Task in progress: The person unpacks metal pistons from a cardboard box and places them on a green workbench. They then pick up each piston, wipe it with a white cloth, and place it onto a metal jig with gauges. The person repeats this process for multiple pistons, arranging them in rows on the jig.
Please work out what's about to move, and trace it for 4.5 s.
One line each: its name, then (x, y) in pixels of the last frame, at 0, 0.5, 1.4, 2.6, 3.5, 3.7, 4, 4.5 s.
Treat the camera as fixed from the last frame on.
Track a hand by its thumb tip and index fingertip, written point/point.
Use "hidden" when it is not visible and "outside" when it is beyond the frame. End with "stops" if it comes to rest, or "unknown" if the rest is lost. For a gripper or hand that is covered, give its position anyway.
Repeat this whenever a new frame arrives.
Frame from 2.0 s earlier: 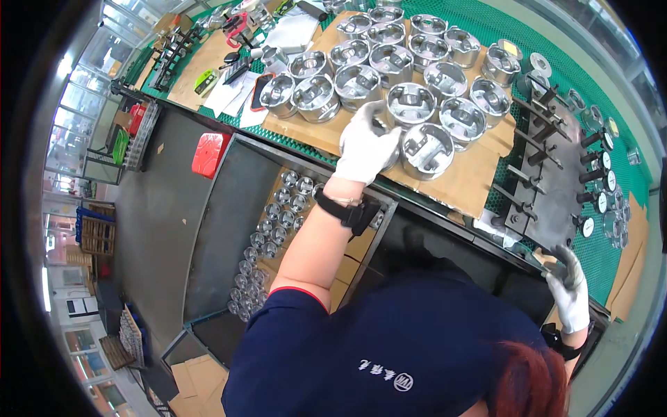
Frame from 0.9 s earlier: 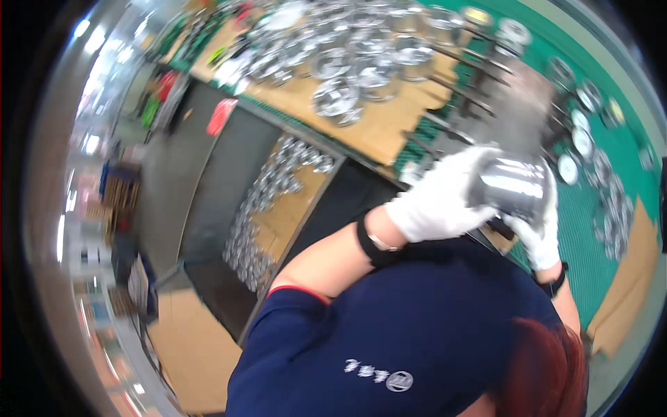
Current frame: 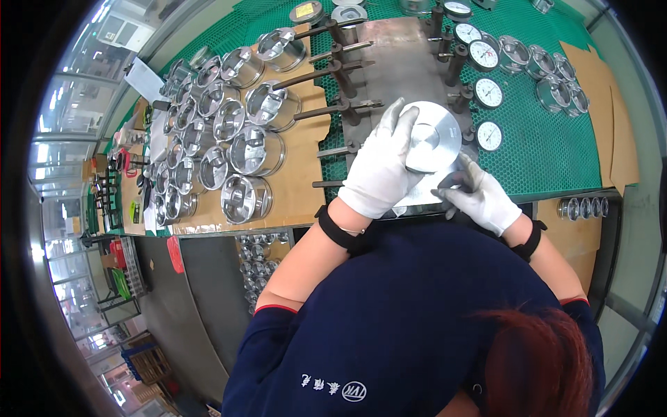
silver metal piston: (428, 138) (426, 135) (424, 131) (578, 133) stops
silver metal piston: (246, 198) (246, 198) (246, 198) (243, 202) (420, 149) (427, 147) (427, 133) (428, 129)
left hand: (424, 169)/(416, 110) (421, 169)/(415, 106) (418, 167)/(411, 106) (255, 187)/(237, 192) (395, 188)/(382, 137) (418, 180)/(408, 119) (426, 168)/(410, 107) (422, 163)/(410, 100)
right hand: (443, 195)/(452, 153) (441, 200)/(451, 153) (440, 195)/(450, 149) (588, 140)/(590, 145) (420, 180)/(420, 112) (437, 183)/(447, 119) (445, 193)/(448, 153) (443, 192)/(450, 150)

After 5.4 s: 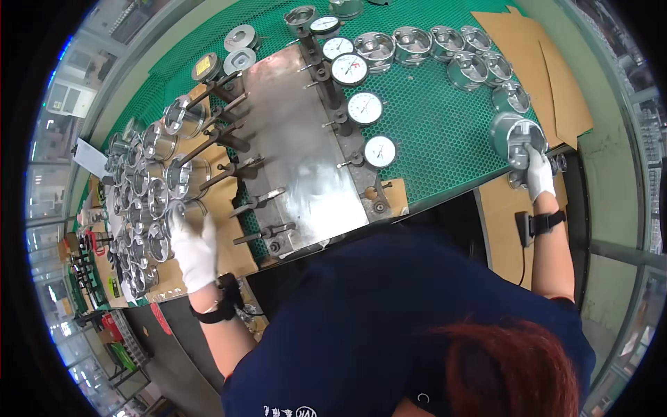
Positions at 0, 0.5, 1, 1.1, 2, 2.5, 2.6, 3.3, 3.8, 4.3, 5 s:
silver metal piston: (188, 218) (194, 245) (277, 239) (296, 230) (309, 173) (308, 171) (308, 170) (453, 155) (482, 104) stops
silver metal piston: (160, 241) (160, 241) (160, 241) (160, 241) (160, 241) (160, 241) (160, 241) (160, 241) (166, 236) (193, 261) (297, 200)
left hand: (208, 214)/(181, 196) (199, 232)/(192, 244) (235, 246)/(253, 237) (260, 240)/(276, 231) (322, 200)/(286, 150) (320, 198)/(284, 148) (321, 198)/(283, 148) (243, 194)/(222, 163) (174, 230)/(152, 229) (179, 243)/(191, 247) (316, 219)/(287, 176)
right hand: (529, 142)/(519, 148) (529, 131)/(546, 133) (331, 252)/(300, 171) (316, 266)/(283, 175) (348, 220)/(352, 174) (346, 218)/(354, 173) (347, 219)/(354, 172) (470, 147)/(448, 141) (493, 105)/(486, 114) (440, 122)/(439, 99) (318, 223)/(300, 161)

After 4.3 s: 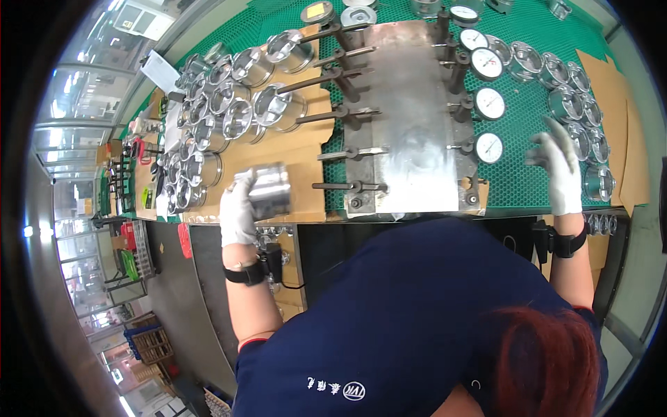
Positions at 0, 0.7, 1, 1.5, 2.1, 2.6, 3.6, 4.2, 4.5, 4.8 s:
silver metal piston: (263, 191) (414, 162) (421, 140) (421, 139) (516, 178) (564, 215) (540, 215) (543, 212) (554, 204) (561, 195)
silver metal piston: (278, 107) (278, 107) (278, 107) (278, 107) (278, 107) (278, 107) (278, 107) (279, 107) (279, 120) (278, 126)
silver metal piston: (290, 51) (290, 51) (290, 51) (290, 51) (290, 51) (290, 51) (290, 51) (288, 64) (291, 74) (289, 80)
silver metal piston: (252, 67) (252, 67) (252, 67) (252, 67) (252, 67) (252, 67) (248, 65) (251, 71) (253, 78) (250, 83)
left hand: (251, 169)/(260, 177) (411, 189)/(404, 137) (421, 171)/(408, 113) (419, 169)/(405, 111) (368, 122)/(360, 86) (287, 95)/(256, 59) (278, 93)/(276, 68) (276, 95)/(277, 76) (275, 102)/(277, 88) (281, 108)/(276, 92)
right hand: (545, 142)/(545, 121) (416, 193)/(425, 127) (439, 197)/(450, 160) (437, 200)/(449, 157) (539, 178)/(516, 156) (567, 233)/(561, 231) (545, 232)/(533, 232) (549, 229)/(539, 223) (559, 219)/(549, 217) (566, 210)/(553, 207)

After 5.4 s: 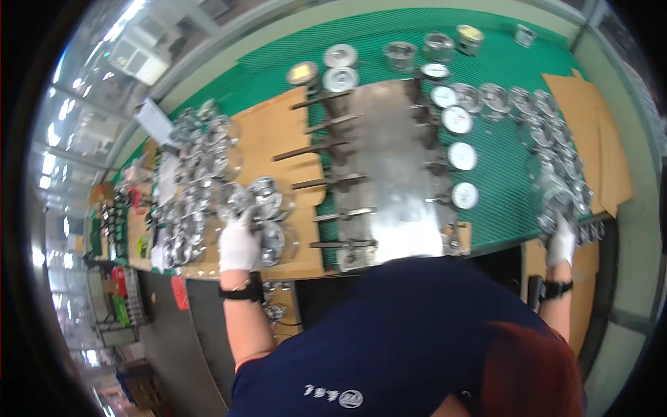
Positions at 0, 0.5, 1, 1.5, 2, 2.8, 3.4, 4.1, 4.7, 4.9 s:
silver metal piston: (555, 203) (509, 140) (507, 134) stops
silver metal piston: (273, 243) (274, 236) (283, 266) (404, 232) (403, 216) (405, 197) (425, 226) (483, 151) (477, 136) (477, 136)
silver metal piston: (242, 242) (242, 242) (242, 242) (242, 242) (242, 242) (242, 242) (242, 242) (238, 244) (278, 257) (334, 244)
left hand: (258, 232)/(255, 209) (288, 246)/(276, 238) (259, 252)/(272, 253) (373, 258)/(368, 220) (402, 243)/(389, 192) (407, 225)/(392, 170) (403, 223)/(403, 202) (255, 240)/(238, 236) (261, 241)/(270, 244) (313, 243)/(333, 236)
right hand: (558, 212)/(551, 206) (514, 140)/(508, 147) (523, 156)/(516, 144) (411, 264)/(413, 188) (424, 245)/(434, 194) (422, 243)/(433, 206) (438, 238)/(447, 190) (488, 155)/(483, 164) (500, 166)/(495, 150) (427, 250)/(418, 189)

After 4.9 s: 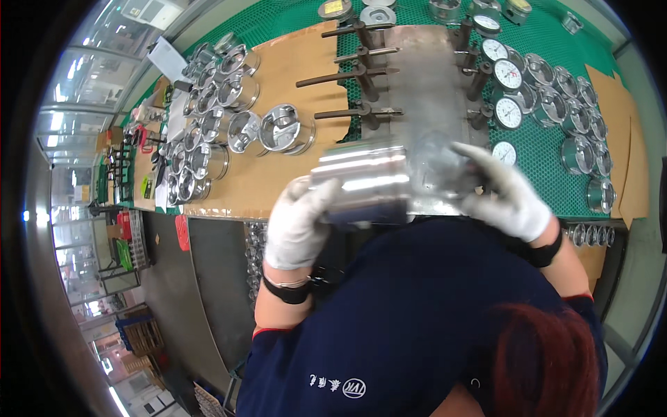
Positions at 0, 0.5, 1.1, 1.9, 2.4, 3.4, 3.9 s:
silver metal piston: (361, 186) (430, 168) (441, 144) (499, 185) (558, 158) (552, 142) (552, 142)
silver metal piston: (287, 129) (287, 129) (287, 129) (287, 129) (283, 130) (413, 181) (436, 164)
left hand: (334, 183)/(357, 176) (418, 199)/(425, 138) (436, 172)/(426, 114) (471, 198)/(472, 167) (298, 137)/(286, 123) (378, 194)/(379, 176) (427, 190)/(427, 133)
right hand: (463, 208)/(459, 137) (428, 198)/(438, 128) (449, 204)/(463, 162) (515, 188)/(512, 139) (566, 158)/(558, 156) (420, 232)/(448, 131) (455, 202)/(469, 141)

